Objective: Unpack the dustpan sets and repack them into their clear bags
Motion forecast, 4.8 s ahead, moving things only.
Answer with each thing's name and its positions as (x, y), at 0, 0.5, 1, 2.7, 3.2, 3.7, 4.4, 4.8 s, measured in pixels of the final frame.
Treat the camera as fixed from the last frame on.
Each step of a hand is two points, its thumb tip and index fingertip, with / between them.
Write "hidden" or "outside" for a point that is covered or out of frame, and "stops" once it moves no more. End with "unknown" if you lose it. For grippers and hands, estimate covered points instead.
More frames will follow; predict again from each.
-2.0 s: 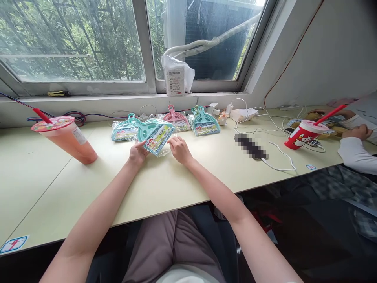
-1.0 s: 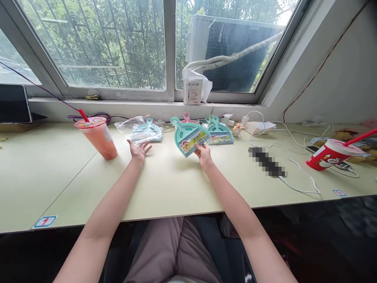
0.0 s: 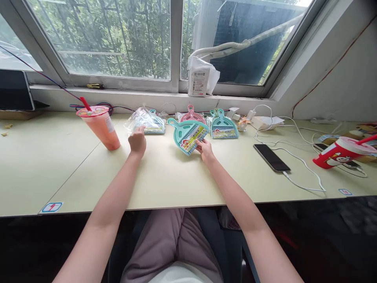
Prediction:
teal dustpan: (189, 135) (185, 134) (169, 132) (185, 144) (171, 148) (173, 150) (189, 155) (186, 158)
small teal hand brush: (191, 137) (187, 135) (170, 135) (185, 146) (203, 152) (205, 153) (188, 156) (186, 158)
colorful paper label card: (193, 139) (191, 138) (220, 134) (240, 155) stops
clear plastic bag: (138, 122) (148, 134) stops
left hand: (144, 132)/(148, 130) (169, 133)/(171, 131) (156, 130)/(158, 128) (176, 137)/(178, 134) (162, 138)/(162, 140) (165, 140)/(162, 142) (184, 146)/(183, 145) (184, 146)/(183, 148)
right hand: (194, 140)/(196, 138) (193, 138)/(195, 137) (223, 135)/(221, 130) (191, 134)/(189, 141) (210, 137)/(208, 141) (210, 145)/(211, 145) (192, 140)/(194, 138) (188, 145)/(189, 143)

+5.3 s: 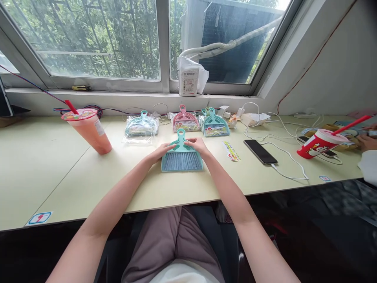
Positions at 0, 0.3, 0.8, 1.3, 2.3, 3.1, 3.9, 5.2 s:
teal dustpan: (181, 156) (179, 147) (174, 143) (175, 143) (176, 143) (175, 137) (175, 142) (178, 139)
small teal hand brush: (181, 156) (180, 148) (175, 145) (176, 145) (177, 145) (176, 139) (177, 142) (180, 140)
colorful paper label card: (232, 151) (232, 151) (208, 155) (194, 154) (180, 149) (179, 140) (179, 143) (182, 141)
clear plastic bag: (140, 135) (140, 135) (140, 135) (140, 135) (140, 135) (140, 135) (140, 138) (151, 125)
left hand: (178, 147)/(178, 148) (174, 145)/(173, 143) (171, 143)/(168, 139) (171, 143)/(169, 139) (175, 149)/(169, 140) (164, 134)/(166, 136) (157, 145)/(160, 144) (147, 136)/(154, 132)
right hand: (183, 141)/(184, 141) (220, 139)/(223, 133) (207, 145)/(209, 141) (198, 143)/(201, 143) (189, 137)/(190, 136) (184, 141)/(184, 140) (184, 143)/(184, 141) (186, 141)/(186, 139)

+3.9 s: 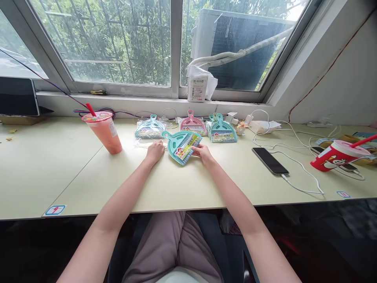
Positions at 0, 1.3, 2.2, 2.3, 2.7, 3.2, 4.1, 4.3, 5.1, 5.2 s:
teal dustpan: (182, 145) (186, 143) (185, 141) (187, 138) stops
small teal hand brush: (184, 146) (187, 144) (186, 141) (188, 139) stops
clear plastic bag: (150, 140) (161, 128) (176, 126) (179, 127) (179, 126) (182, 129) (184, 129) (182, 127) (185, 131) (186, 130)
left hand: (164, 148)/(167, 147) (155, 139)/(162, 135) (169, 143)/(175, 140) (172, 143)/(175, 137) (169, 135)/(172, 134) (180, 143)/(181, 142) (180, 146)/(178, 141) (179, 146)/(177, 140) (180, 149)/(188, 150) (177, 144)/(186, 144)
right hand: (191, 147)/(191, 146) (193, 145)/(194, 143) (191, 144)/(192, 142) (193, 142)/(194, 141) (191, 142)/(193, 142) (192, 143)/(195, 142) (194, 141)/(198, 141) (192, 139)/(194, 138) (193, 141)/(195, 139) (194, 141)/(196, 139)

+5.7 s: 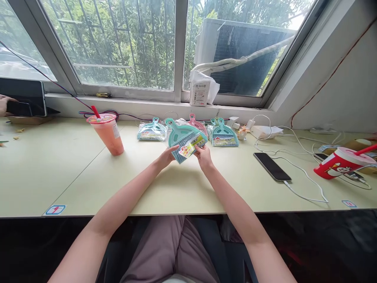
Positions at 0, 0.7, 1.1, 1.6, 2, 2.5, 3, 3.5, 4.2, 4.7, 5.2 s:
teal dustpan: (186, 140) (189, 142) (192, 142) (189, 140) (192, 139) (192, 141) (193, 138) (191, 140) (196, 138) (188, 139) (188, 140)
small teal hand brush: (187, 141) (191, 144) (192, 144) (190, 142) (193, 141) (193, 142) (194, 139) (191, 141) (196, 141) (189, 141) (189, 142)
colorful paper label card: (191, 147) (193, 152) (195, 154) (194, 147) (196, 146) (198, 146) (197, 143) (194, 145) (197, 144) (192, 147) (192, 147)
clear plastic bag: (185, 137) (189, 139) (191, 140) (189, 140) (189, 140) (190, 141) (191, 138) (190, 140) (195, 139) (188, 141) (188, 142)
left hand: (181, 147)/(184, 146) (186, 151)/(180, 142) (188, 154)/(183, 142) (187, 152)/(185, 145) (188, 151)/(174, 136) (187, 156)/(191, 150) (178, 139)/(174, 136) (188, 149)/(186, 142) (192, 152)/(194, 148) (186, 149)/(182, 144) (189, 150)/(182, 145)
right hand: (194, 144)/(196, 142) (201, 144)/(200, 145) (204, 142)/(202, 145) (193, 148)/(196, 143) (196, 147)/(200, 143) (195, 148)/(199, 144) (196, 146)/(200, 143) (192, 147)/(199, 144) (196, 147)/(202, 144) (191, 149)/(196, 144) (191, 149)/(196, 143)

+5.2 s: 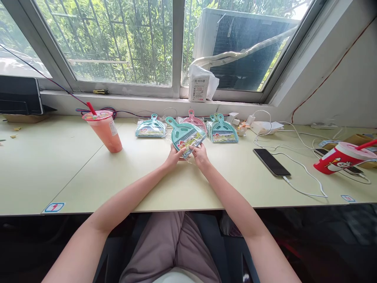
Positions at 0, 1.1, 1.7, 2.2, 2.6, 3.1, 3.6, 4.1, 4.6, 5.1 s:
teal dustpan: (187, 137) (188, 137) (188, 138) (188, 138) (187, 138) (178, 132) (176, 137) (181, 141) (186, 140) (190, 138)
small teal hand brush: (188, 138) (189, 139) (189, 140) (189, 140) (188, 139) (179, 133) (176, 138) (182, 142) (187, 142) (190, 139)
colorful paper label card: (190, 144) (191, 144) (191, 144) (191, 145) (190, 144) (180, 138) (176, 143) (182, 146) (187, 147) (190, 144)
clear plastic bag: (187, 138) (188, 138) (188, 140) (188, 139) (187, 139) (178, 132) (176, 138) (181, 141) (186, 141) (190, 138)
left hand: (187, 147)/(180, 142) (185, 147)/(181, 143) (184, 148)/(180, 144) (184, 148)/(180, 144) (183, 147)/(179, 143) (173, 141)/(169, 136) (168, 144)/(168, 143) (175, 149)/(175, 147) (180, 152)/(181, 146) (183, 151)/(178, 135)
right hand: (190, 146)/(195, 140) (191, 148)/(195, 141) (192, 148)/(196, 143) (191, 148)/(196, 143) (191, 147)/(195, 142) (208, 143)/(208, 137) (191, 143)/(192, 138) (196, 140)/(195, 141) (201, 139)/(204, 133) (203, 139)/(202, 139)

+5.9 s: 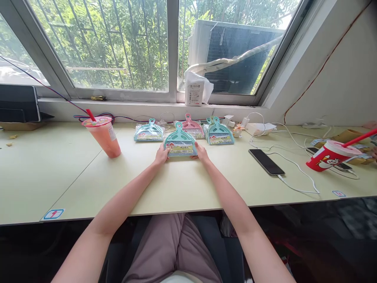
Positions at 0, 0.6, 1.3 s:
teal dustpan: (180, 142) (182, 142) (163, 136)
small teal hand brush: (180, 144) (182, 144) (163, 138)
colorful paper label card: (180, 149) (182, 148) (163, 143)
clear plastic bag: (180, 143) (182, 143) (163, 137)
left hand: (169, 149)/(168, 144) (172, 147)/(169, 144) (152, 143)/(149, 138)

